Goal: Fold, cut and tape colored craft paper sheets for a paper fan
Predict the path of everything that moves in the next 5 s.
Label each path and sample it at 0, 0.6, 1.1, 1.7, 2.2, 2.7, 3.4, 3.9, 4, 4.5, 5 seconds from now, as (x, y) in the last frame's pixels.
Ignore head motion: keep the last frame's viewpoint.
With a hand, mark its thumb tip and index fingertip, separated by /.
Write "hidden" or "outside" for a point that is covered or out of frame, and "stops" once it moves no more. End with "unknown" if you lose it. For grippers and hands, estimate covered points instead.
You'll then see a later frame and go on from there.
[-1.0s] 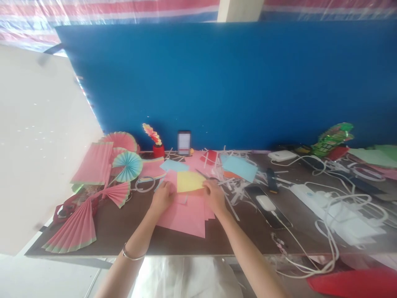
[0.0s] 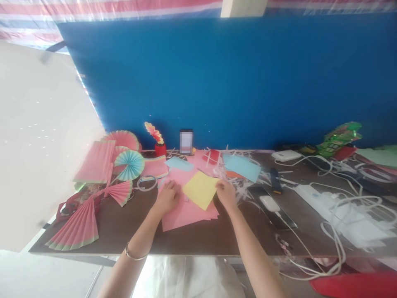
yellow paper sheet: (200, 190) (200, 198) (195, 197) (191, 189) (193, 183) stops
left hand: (179, 193)/(183, 189) (185, 195)/(182, 194) (178, 192)/(184, 184) (171, 190)/(178, 191) (178, 195)/(186, 193) (180, 197)/(187, 199) (181, 194)/(182, 197) (180, 193)/(179, 197) (181, 193)/(180, 197) (181, 193)/(178, 197) (180, 194)/(177, 199)
right hand: (221, 187)/(216, 187) (215, 187)/(210, 192) (212, 188)/(205, 182) (209, 184)/(209, 176) (198, 196)/(194, 198) (197, 196)/(196, 198) (194, 196)/(198, 199) (195, 194)/(198, 197) stops

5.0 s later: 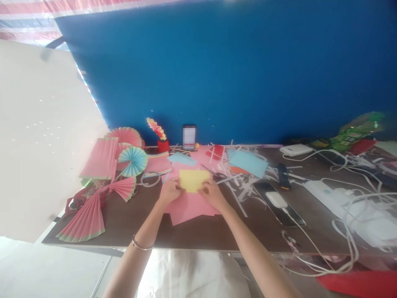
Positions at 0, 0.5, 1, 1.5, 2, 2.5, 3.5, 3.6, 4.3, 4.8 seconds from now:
left hand: (184, 189)/(180, 194) (187, 192)/(196, 193) (180, 191)/(189, 192) (181, 188)/(182, 187) (184, 188)/(185, 192) (183, 188)/(182, 193) (182, 188)/(180, 193) (182, 188)/(180, 193) (181, 188)/(178, 194) (179, 188)/(180, 188)
right hand: (199, 189)/(203, 193) (200, 189)/(205, 192) (203, 189)/(207, 192) (205, 189)/(209, 192) (204, 189)/(204, 192) (203, 190)/(205, 193) (203, 189)/(207, 192) (204, 189)/(206, 191) (206, 188)/(209, 192) (209, 189)/(209, 184)

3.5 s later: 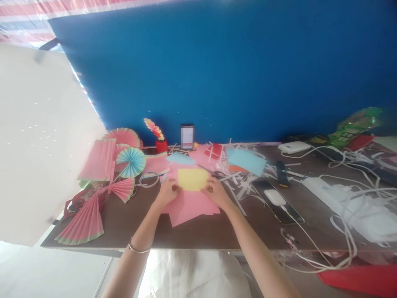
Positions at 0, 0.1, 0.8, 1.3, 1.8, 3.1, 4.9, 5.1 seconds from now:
yellow paper sheet: (193, 179) (193, 179) (193, 179) (194, 179) (193, 179) (189, 188) (193, 209) (194, 195)
left hand: (180, 188)/(179, 193) (180, 188)/(179, 193) (179, 188)/(176, 194) (178, 188)/(179, 188) (178, 191)/(186, 191) (185, 179)/(185, 181) (185, 179)/(186, 182) (178, 174)/(182, 177)
right hand: (202, 189)/(205, 191) (203, 188)/(205, 191) (205, 187)/(208, 191) (208, 188)/(207, 183) (204, 189)/(203, 191) (190, 180)/(194, 186) (190, 194)/(190, 198) (199, 181)/(198, 183)

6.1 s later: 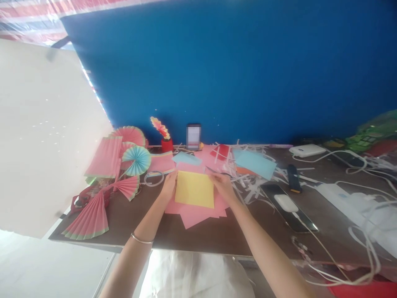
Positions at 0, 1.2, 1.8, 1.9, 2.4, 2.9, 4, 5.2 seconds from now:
yellow paper sheet: (195, 189) (196, 194) (196, 194) (195, 190) (194, 199) (195, 201) (193, 202) (194, 198)
right hand: (209, 175)/(206, 176) (208, 178)/(204, 178) (208, 178)/(205, 177) (209, 176)/(207, 176) (198, 182)/(193, 179) (198, 181)/(193, 184) (193, 184)/(189, 183) (199, 180)/(200, 187)

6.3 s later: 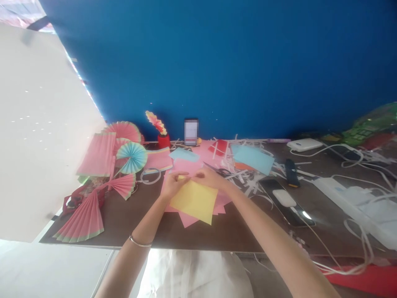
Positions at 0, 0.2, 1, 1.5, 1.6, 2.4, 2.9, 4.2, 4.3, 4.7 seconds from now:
yellow paper sheet: (195, 199) (196, 201) (196, 187) (196, 184) (195, 186) (196, 187) (196, 187) (198, 190) (199, 190) (198, 194)
right hand: (192, 177)/(199, 185) (193, 178)/(198, 186) (208, 170)/(207, 170) (214, 169)/(211, 168) (213, 170)/(209, 169) (214, 170)/(209, 170) (214, 171)/(210, 170) (216, 169)/(212, 165) (205, 171)/(202, 169) (188, 173)/(197, 178)

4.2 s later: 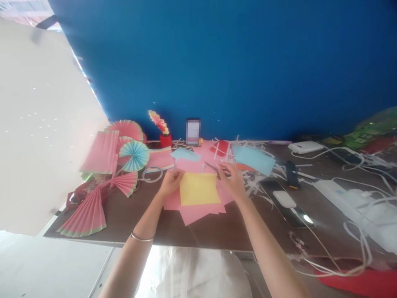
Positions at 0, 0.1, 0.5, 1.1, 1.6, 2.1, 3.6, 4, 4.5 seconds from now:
yellow paper sheet: (199, 189) (200, 189) (199, 193) (197, 193) (199, 186) (203, 188) (196, 198) stops
left hand: (184, 173)/(186, 174) (185, 173)/(188, 174) (187, 172)/(190, 175) (186, 172)/(185, 178) (183, 173)/(184, 177) (179, 172)/(180, 175) (191, 177)/(192, 177) stops
right hand: (217, 168)/(213, 164) (207, 170)/(203, 168) (190, 171)/(199, 177) (206, 176)/(215, 178) (211, 167)/(209, 172) (216, 168)/(213, 172) (199, 184)/(193, 181) (198, 180)/(195, 182) (201, 180)/(200, 185)

